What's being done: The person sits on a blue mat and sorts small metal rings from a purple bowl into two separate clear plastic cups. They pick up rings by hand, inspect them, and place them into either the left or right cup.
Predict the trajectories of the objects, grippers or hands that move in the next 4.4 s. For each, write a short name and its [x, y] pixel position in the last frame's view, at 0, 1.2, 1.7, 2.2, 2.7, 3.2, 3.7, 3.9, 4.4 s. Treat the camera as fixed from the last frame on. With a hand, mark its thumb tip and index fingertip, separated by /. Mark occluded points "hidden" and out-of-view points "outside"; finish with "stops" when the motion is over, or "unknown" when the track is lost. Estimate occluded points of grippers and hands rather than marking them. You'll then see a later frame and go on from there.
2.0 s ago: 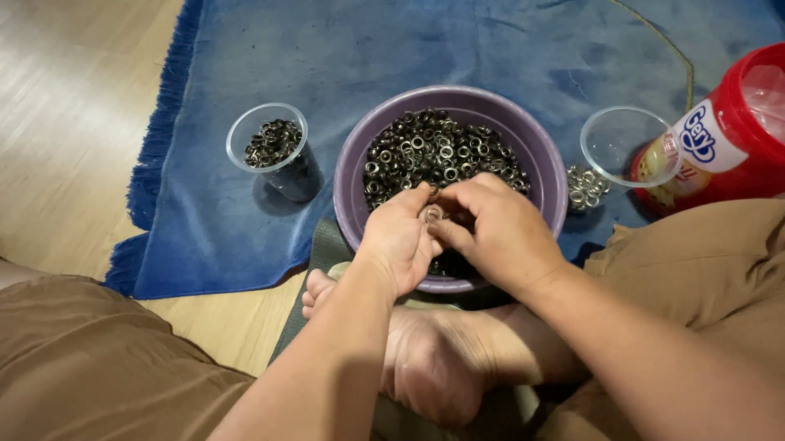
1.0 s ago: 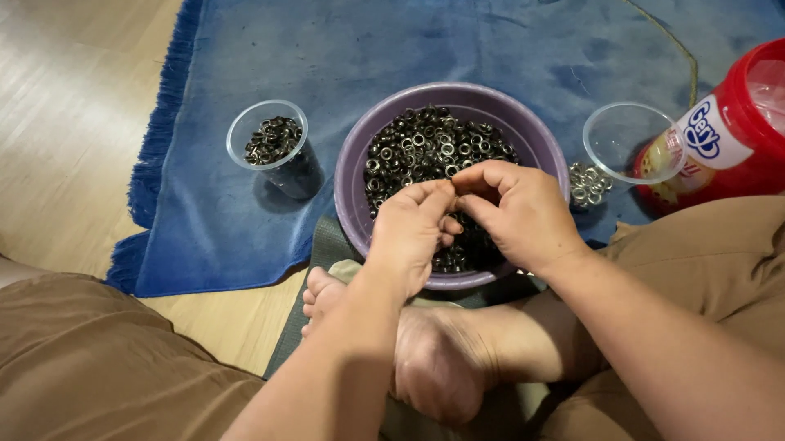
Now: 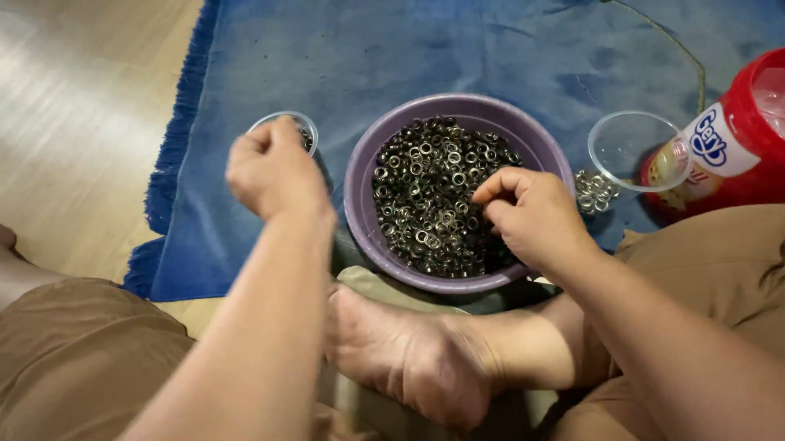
small silver metal ring: hidden hidden [484, 176] [479, 185] [475, 193] [485, 189] [468, 203] [478, 197] [471, 198]
left hand: [288, 121]/[285, 128] [443, 220]/[430, 206] [462, 186]/[464, 179] [464, 198]/[478, 206] [473, 201]/[475, 193] [456, 200]/[461, 185] [465, 205]/[472, 183] [462, 215]/[457, 185] [465, 205]/[454, 181]
right hand: [494, 209]/[477, 200] [465, 236]/[463, 197] [483, 186]/[475, 165] [469, 208]/[459, 191] [484, 197]/[472, 185] [493, 192]/[472, 180] [474, 207]/[469, 203] [483, 195]/[483, 194] [478, 198]/[476, 196]

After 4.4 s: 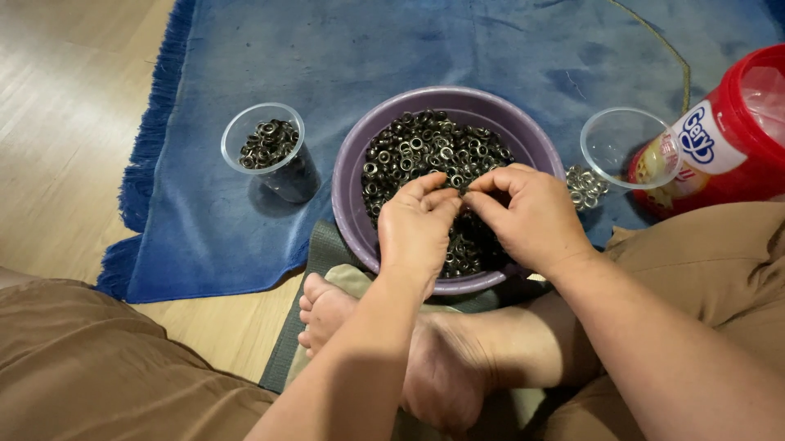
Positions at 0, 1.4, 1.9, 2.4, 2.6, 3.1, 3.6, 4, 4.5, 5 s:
dark metal ring: hidden hidden hidden [333, 165] [411, 166] [462, 189] hidden hidden hidden hidden
left hand: [457, 201]/[445, 176] [471, 203]/[468, 197] [412, 170]/[412, 166] [291, 137]/[313, 130] [359, 147]/[389, 134] [464, 193]/[461, 186] [311, 138]/[308, 115] [301, 141]/[293, 127] [460, 196]/[456, 194] [421, 183]/[420, 175]
right hand: [470, 195]/[468, 193] [470, 190]/[457, 192] [595, 119]/[586, 117] [602, 108]/[592, 106] [493, 162]/[485, 148] [461, 195]/[456, 191] [472, 183]/[474, 184] [480, 178]/[480, 176] [461, 198]/[454, 170] [443, 200]/[432, 170]

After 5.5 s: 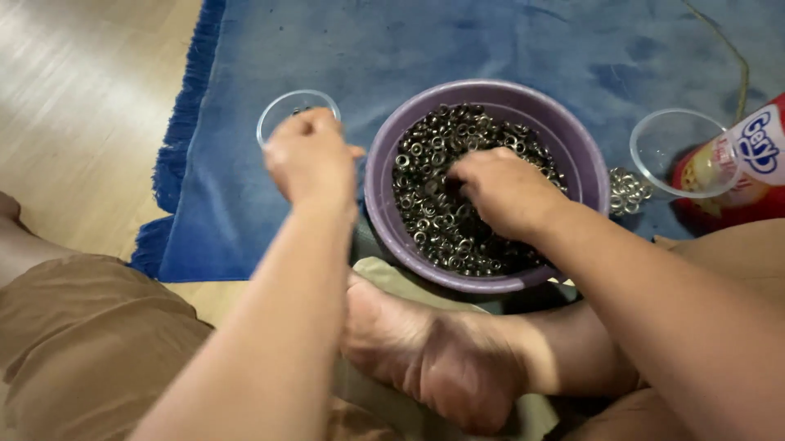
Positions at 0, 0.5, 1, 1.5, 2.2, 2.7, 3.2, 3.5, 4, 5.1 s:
left hand: [330, 123]/[340, 120] [505, 191]/[500, 195] [482, 190]/[485, 188] [318, 115]/[315, 110] [486, 196]/[479, 182] [316, 122]/[303, 121] [464, 170]/[467, 169] [489, 192]/[478, 184] [486, 201]/[490, 193] [468, 186]/[472, 185]
right hand: [466, 187]/[454, 182] [507, 202]/[482, 179] [506, 197]/[490, 184] [499, 191]/[497, 179] [496, 183]/[477, 175] [482, 220]/[483, 193] [476, 199]/[469, 189] [485, 189]/[478, 179] [495, 179]/[491, 171] [491, 183]/[494, 172]

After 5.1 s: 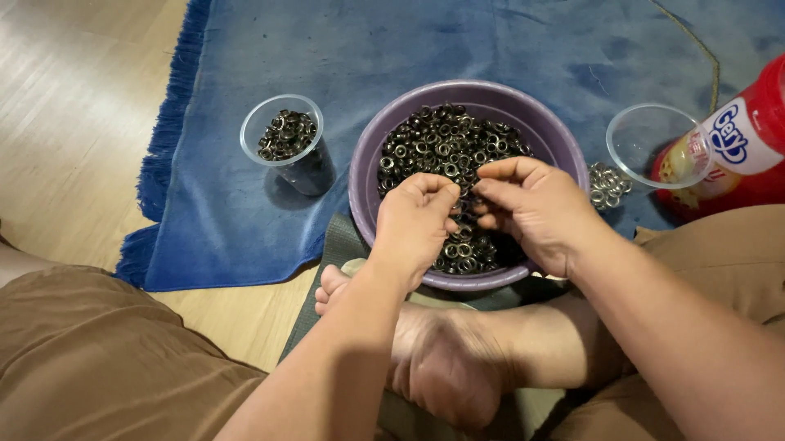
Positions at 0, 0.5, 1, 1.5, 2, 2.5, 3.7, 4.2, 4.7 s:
dark metal ring: [457, 187] [295, 104] hidden hidden hidden hidden hidden hidden hidden
bunch of silver metal rings: hidden hidden hidden hidden hidden [508, 152] [664, 131] [676, 128] [679, 112]
left hand: [452, 188]/[457, 188] [297, 112]/[293, 109] [375, 142]/[386, 138] [466, 195]/[471, 196] [467, 190]/[462, 184] [452, 191]/[455, 184] [465, 214]/[471, 210] stops
right hand: [475, 185]/[477, 174] [484, 185]/[484, 173] [475, 211]/[471, 203] [470, 199]/[455, 186] [466, 194]/[453, 184] [514, 139]/[505, 147] [664, 106]/[689, 133] [679, 125]/[681, 111] [674, 104]/[693, 93]

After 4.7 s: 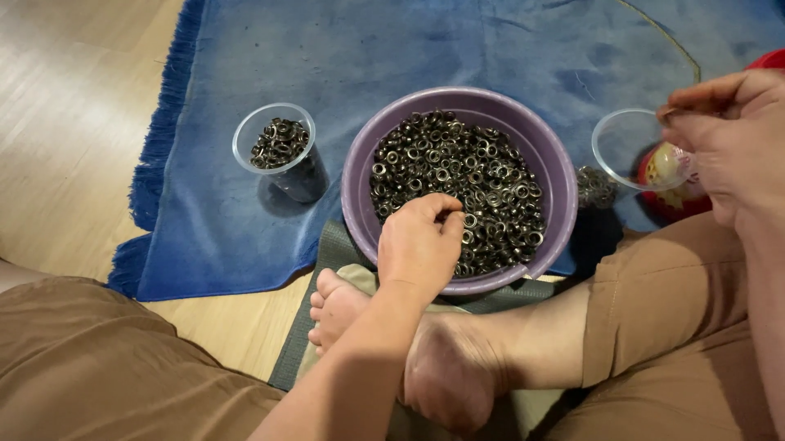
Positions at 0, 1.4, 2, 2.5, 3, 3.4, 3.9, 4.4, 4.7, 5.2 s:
left hand: [457, 216]/[463, 209] [457, 223]/[463, 225] [458, 232]/[462, 233] [470, 231]/[460, 240] [443, 210]/[452, 191] [458, 199]/[460, 178] [448, 228]/[468, 188] [453, 212]/[464, 207] stops
right hand: [660, 108]/[678, 98] [476, 227]/[464, 211] [481, 223]/[484, 221] [560, 135]/[551, 145] [662, 136]/[640, 140] [482, 204]/[470, 180] [550, 145]/[547, 147] [611, 125]/[601, 117] [475, 215]/[469, 209] [582, 133]/[574, 143]

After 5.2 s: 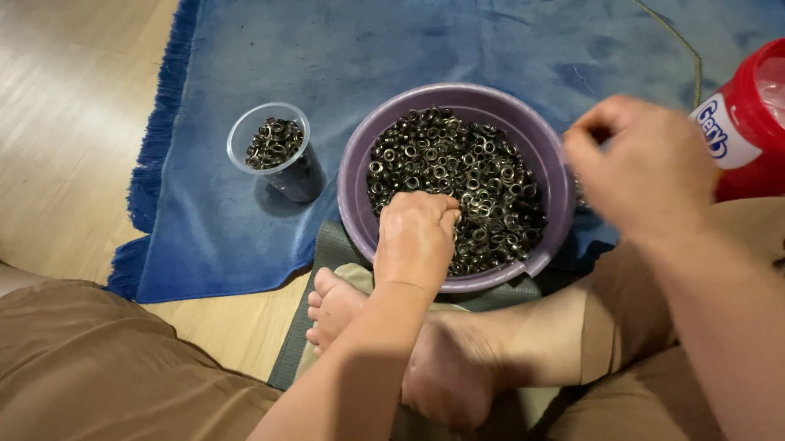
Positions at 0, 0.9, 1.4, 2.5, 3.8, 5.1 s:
left hand: [454, 212]/[457, 208] [496, 192]/[502, 190] [437, 213]/[428, 206] [437, 200]/[432, 197] [442, 221]/[440, 224] [446, 207]/[452, 190]
right hand: [577, 128]/[569, 138] [512, 188]/[511, 192] [655, 122]/[643, 123] [458, 203]/[454, 193] [464, 222]/[466, 219] [459, 200]/[461, 195]

